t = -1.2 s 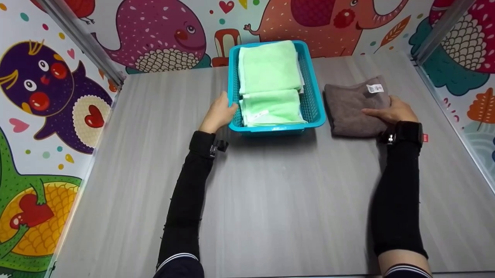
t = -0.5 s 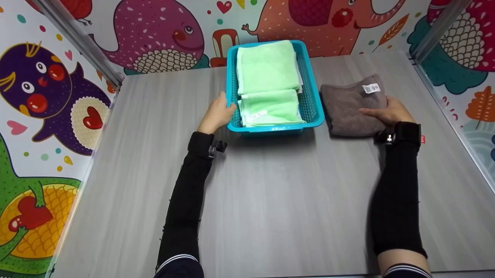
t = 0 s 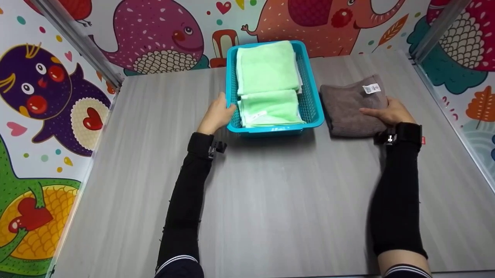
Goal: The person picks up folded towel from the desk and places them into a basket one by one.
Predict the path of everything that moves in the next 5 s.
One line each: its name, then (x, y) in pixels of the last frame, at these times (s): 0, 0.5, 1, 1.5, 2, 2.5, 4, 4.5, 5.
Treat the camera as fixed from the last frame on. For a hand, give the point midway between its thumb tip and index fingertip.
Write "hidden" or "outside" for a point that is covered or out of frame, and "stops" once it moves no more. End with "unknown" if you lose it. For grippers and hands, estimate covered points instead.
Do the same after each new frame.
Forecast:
folded brown towel with white tag: (353, 107) (353, 107) (353, 108) (348, 107) (350, 103) (373, 76) (282, 77) (278, 84) (274, 97)
left hand: (228, 101) (228, 101) (228, 101) (228, 101) (228, 100) (228, 100) (263, 90) (260, 94) (258, 104)
right hand: (372, 106) (371, 107) (372, 107) (364, 105) (367, 97) (389, 73) (301, 74) (305, 74) (290, 93)

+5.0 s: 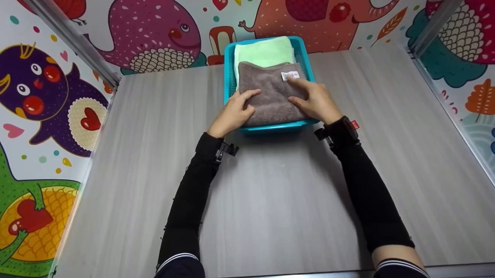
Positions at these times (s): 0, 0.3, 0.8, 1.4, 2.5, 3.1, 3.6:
right hand: (288, 89) (285, 96) (286, 101) (287, 103) stops

